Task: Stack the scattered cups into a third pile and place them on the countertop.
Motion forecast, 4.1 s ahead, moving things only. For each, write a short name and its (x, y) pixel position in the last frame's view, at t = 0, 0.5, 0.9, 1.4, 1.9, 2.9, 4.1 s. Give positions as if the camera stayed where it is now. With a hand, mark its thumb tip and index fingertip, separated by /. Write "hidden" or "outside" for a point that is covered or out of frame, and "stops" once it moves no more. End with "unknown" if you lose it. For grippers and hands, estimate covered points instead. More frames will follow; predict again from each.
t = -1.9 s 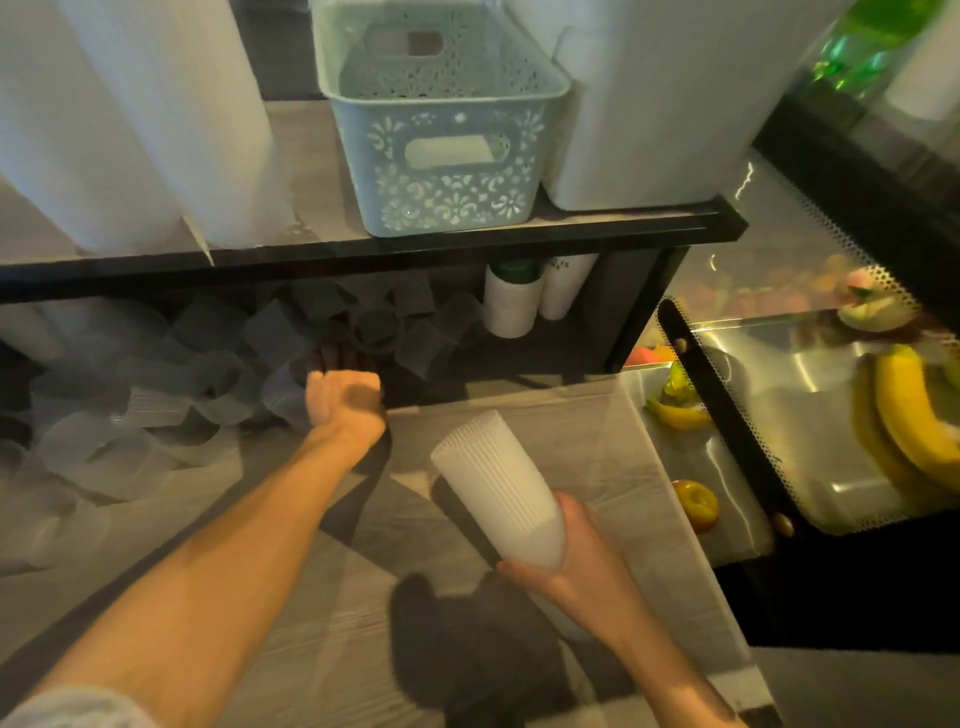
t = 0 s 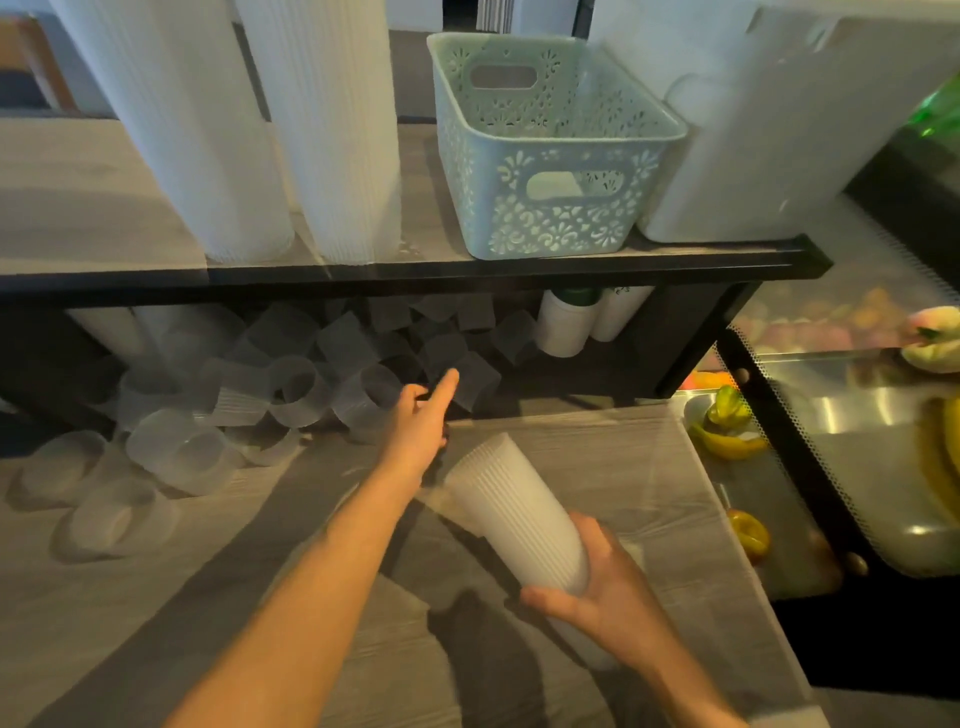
tall stack of ribbed plastic cups: (533, 543) (591, 528) (564, 527) (484, 531) (512, 534) (581, 537) (513, 579)
translucent ribbed plastic cup: (474, 381) (476, 381) (458, 412) (402, 441) hidden hidden hidden
translucent ribbed plastic cup: (442, 354) (442, 354) (442, 354) (442, 354) (442, 354) (489, 409) (442, 508)
left hand: (458, 373)/(441, 390) (482, 376)/(464, 386) (455, 411)/(449, 414) (406, 457)/(384, 413) (432, 431)/(429, 415) (490, 397)/(482, 398) (459, 472)/(452, 442)
right hand: (522, 601)/(551, 516) (574, 572)/(614, 504) (546, 575)/(580, 502) (481, 595)/(513, 517) (506, 587)/(534, 521) (571, 583)/(594, 516) (493, 644)/(525, 566)

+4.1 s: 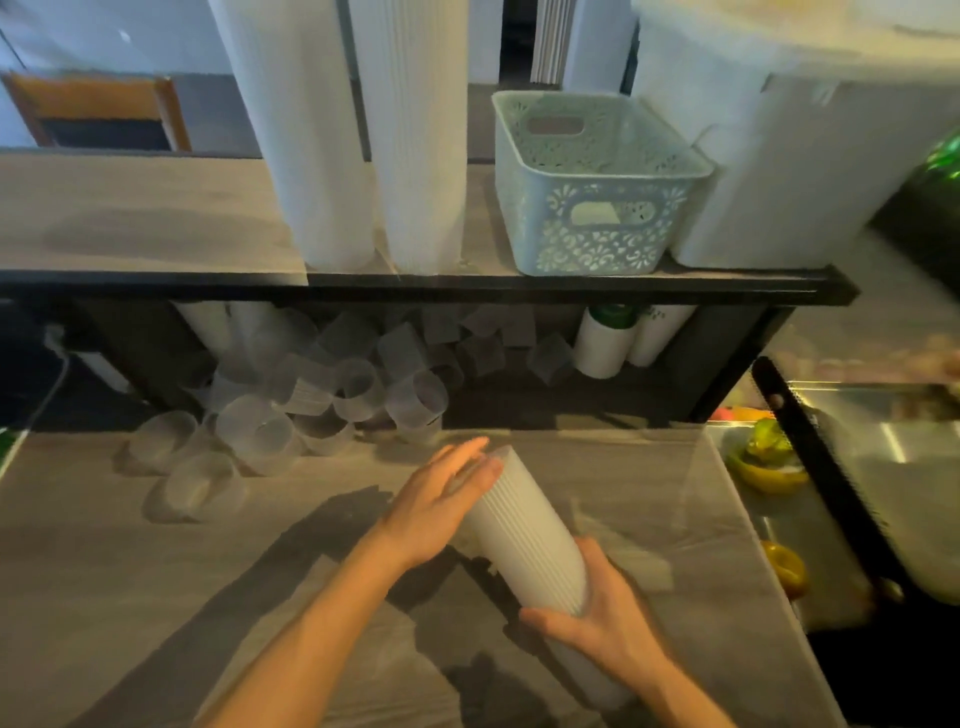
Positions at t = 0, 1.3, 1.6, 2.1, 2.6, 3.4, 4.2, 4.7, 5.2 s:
tall stack of ribbed plastic cups: (543, 567) (647, 503) (612, 516) (522, 519) (532, 535) (538, 531) (450, 503) (399, 479) (363, 469)
translucent ribbed plastic cup: (550, 359) (553, 359) (526, 377) (477, 417) hidden hidden hidden hidden hidden
translucent ribbed plastic cup: (357, 389) (357, 389) (357, 389) (357, 389) (357, 389) (361, 386) (361, 417) (318, 395) hidden
left hand: (500, 457)/(494, 437) (574, 356)/(556, 365) (529, 381)/(529, 378) (464, 426)/(462, 395) (431, 419)/(390, 381) (422, 421)/(380, 394) (354, 401)/(379, 354) (289, 350)/(336, 317) (310, 462)/(326, 421)
right hand: (522, 622)/(554, 559) (624, 535)/(668, 492) (592, 552)/(633, 496) (493, 566)/(539, 508) (509, 578)/(556, 514) (512, 572)/(559, 514) (447, 572)/(483, 487) (393, 558)/(430, 467) (351, 543)/(399, 459)

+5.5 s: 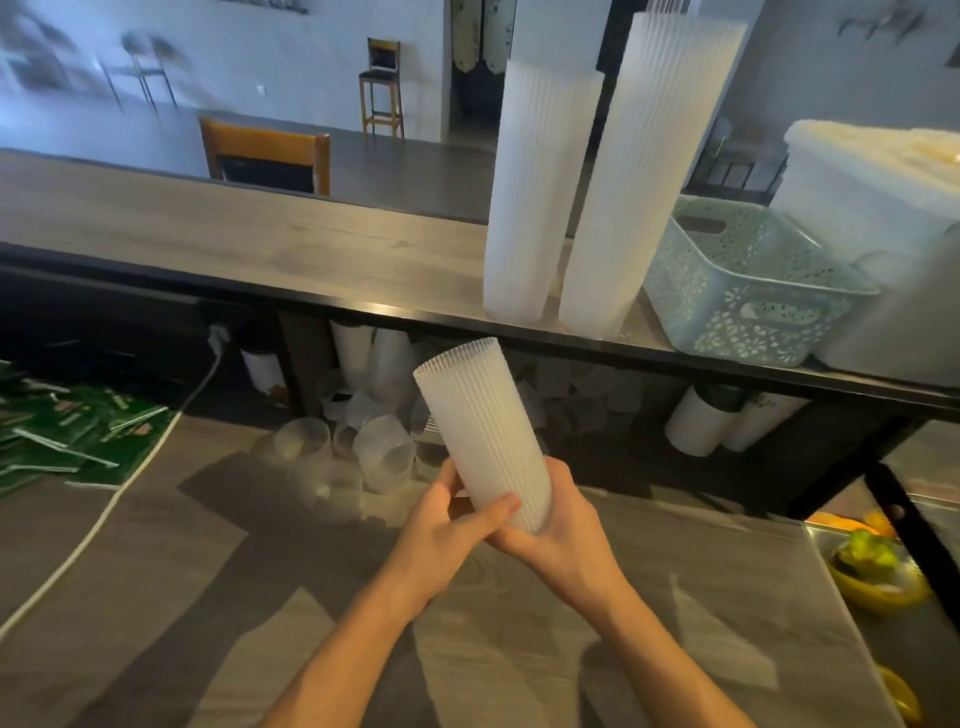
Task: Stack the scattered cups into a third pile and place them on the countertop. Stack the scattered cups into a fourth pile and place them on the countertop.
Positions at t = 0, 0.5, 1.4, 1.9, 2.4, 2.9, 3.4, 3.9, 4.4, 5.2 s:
tall stack of ribbed plastic cups: (483, 447) (415, 261) (445, 173) (445, 187) stops
short stack of ribbed plastic cups: hidden hidden hidden hidden (428, 411) (452, 412) (507, 476) (503, 537) (488, 543) (458, 531)
translucent ribbed plastic cup: (384, 452) (384, 452) (384, 452) (384, 452) (384, 452) (391, 446) (401, 447) (482, 506) (472, 527) hidden
left hand: (518, 509)/(493, 453) (454, 299)/(402, 235) (472, 199)/(419, 146) (374, 334)/(346, 307) (353, 425)/(338, 415) (400, 420)/(360, 420) (417, 422)/(374, 415) (511, 522)/(479, 457) (495, 551)/(481, 476) (375, 506)/(307, 462)
right hand: (476, 526)/(520, 461) (466, 462)/(534, 371) (487, 377)/(517, 326) (461, 457)/(487, 416) (415, 442)/(438, 421) (434, 437)/(457, 378) (482, 506)/(519, 432) (470, 581)/(508, 492) (452, 578)/(494, 493) (424, 557)/(474, 493)

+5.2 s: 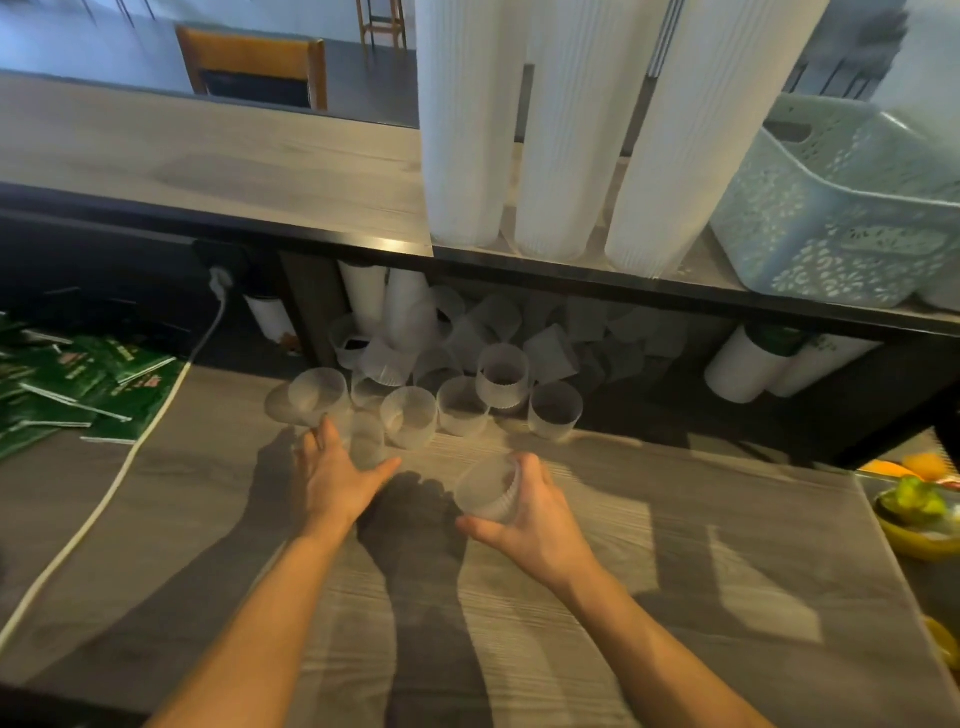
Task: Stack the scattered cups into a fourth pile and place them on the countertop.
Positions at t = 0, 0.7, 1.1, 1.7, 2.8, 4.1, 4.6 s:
short stack of ribbed plastic cups: (489, 491) (489, 500) (488, 504) (504, 496) (486, 503) (437, 464) (440, 464)
translucent ribbed plastic cup: (357, 440) (469, 466) (481, 493) hidden hidden hidden hidden
translucent ribbed plastic cup: (410, 416) (410, 416) (410, 416) (409, 411) (464, 471) hidden hidden
translucent ribbed plastic cup: (318, 396) (318, 396) (318, 396) (318, 396) (318, 396) (323, 391) (337, 405)
left hand: (399, 460)/(324, 415) (491, 481)/(462, 414) (499, 496)/(475, 446) (442, 420)/(381, 386) (473, 479)/(455, 420) (354, 398)/(287, 356) (350, 393)/(327, 375)
right hand: (455, 519)/(504, 449) (457, 534)/(494, 452) (455, 545)/(500, 465) (472, 527)/(524, 455) (443, 538)/(490, 462) (403, 499)/(468, 404) (411, 504)/(463, 416)

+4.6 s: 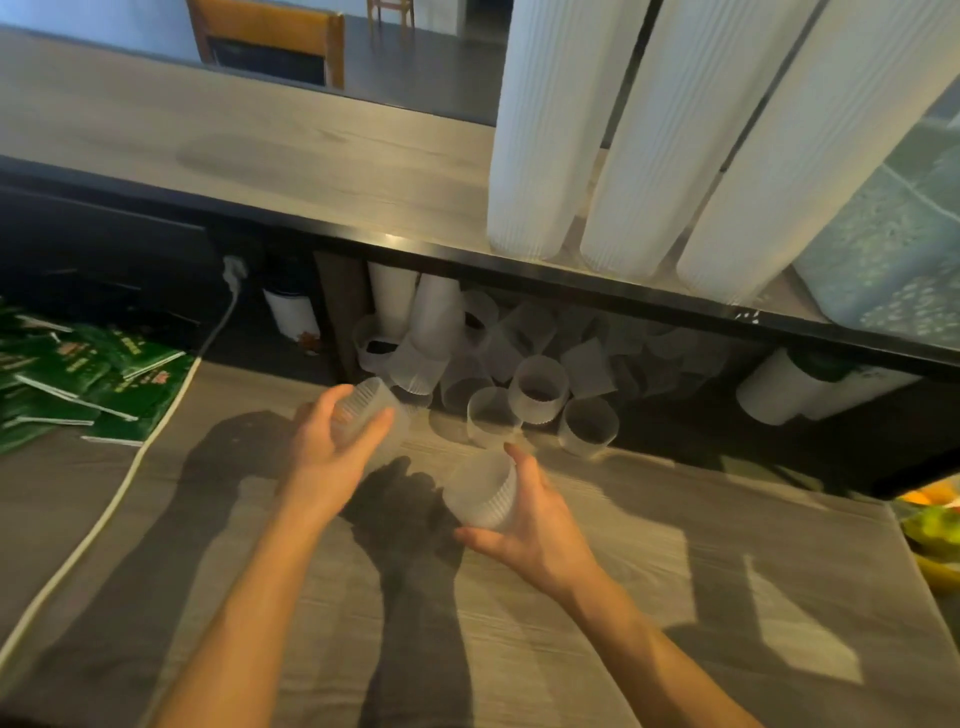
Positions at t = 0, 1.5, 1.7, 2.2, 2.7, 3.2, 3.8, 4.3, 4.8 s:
short stack of ribbed plastic cups: (482, 488) (621, 517) (625, 516) (593, 497) (524, 511) (526, 536) (582, 518) (598, 518) (546, 538)
translucent ribbed plastic cup: (538, 389) (538, 389) (540, 380) (513, 426) (508, 494) hidden hidden hidden hidden
translucent ribbed plastic cup: (494, 416) (494, 416) (494, 416) (494, 416) (494, 416) (494, 416) (494, 416) (492, 432) (537, 490)
left hand: (388, 408)/(360, 386) (573, 407)/(516, 379) (557, 402)/(510, 396) (533, 457)/(499, 405) (511, 508)/(526, 454) (552, 497)/(540, 445) (525, 431)/(459, 392) (511, 421)/(479, 409) (563, 509)/(529, 448)
right hand: (452, 531)/(504, 435) (584, 551)/(635, 484) (590, 546)/(644, 480) (559, 530)/(606, 462) (504, 556)/(535, 462) (488, 576)/(520, 480) (557, 559)/(601, 484) (570, 558)/(614, 490) (520, 586)/(553, 503)

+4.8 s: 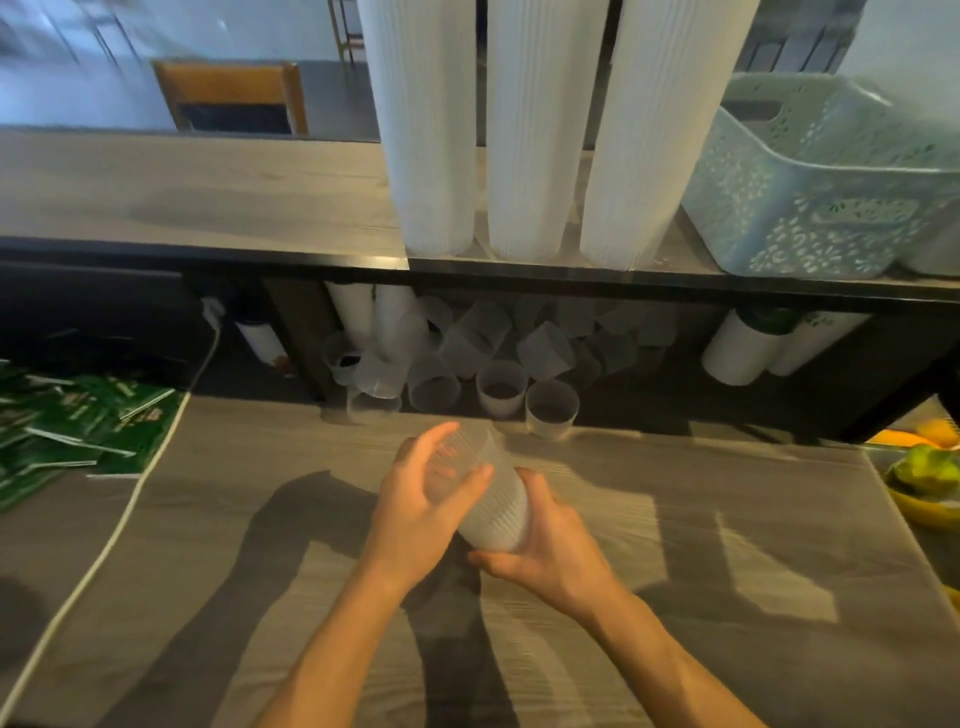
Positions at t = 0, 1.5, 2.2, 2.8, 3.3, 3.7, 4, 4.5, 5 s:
short stack of ribbed plastic cups: (495, 510) (606, 508) (537, 538) (571, 509) (621, 491) (606, 508) (558, 505) (552, 531) (576, 508)
translucent ribbed plastic cup: (550, 408) (520, 441) (505, 492) hidden hidden hidden hidden hidden hidden
translucent ribbed plastic cup: (546, 350) (546, 350) (546, 350) (546, 350) (546, 402) (543, 417) (521, 447) (541, 489) hidden
left hand: (489, 476)/(464, 427) (536, 456)/(501, 429) (530, 519)/(498, 461) (548, 457)/(528, 412) (548, 438)/(552, 398) (568, 431)/(518, 371) (533, 461)/(508, 419) (563, 508)/(533, 462) (528, 439)/(505, 430)
right hand: (472, 556)/(502, 478) (578, 545)/(623, 491) (510, 585)/(540, 496) (544, 553)/(589, 478) (590, 521)/(639, 473) (576, 540)/(623, 494) (532, 548)/(575, 482) (522, 572)/(567, 501) (550, 551)/(596, 483)

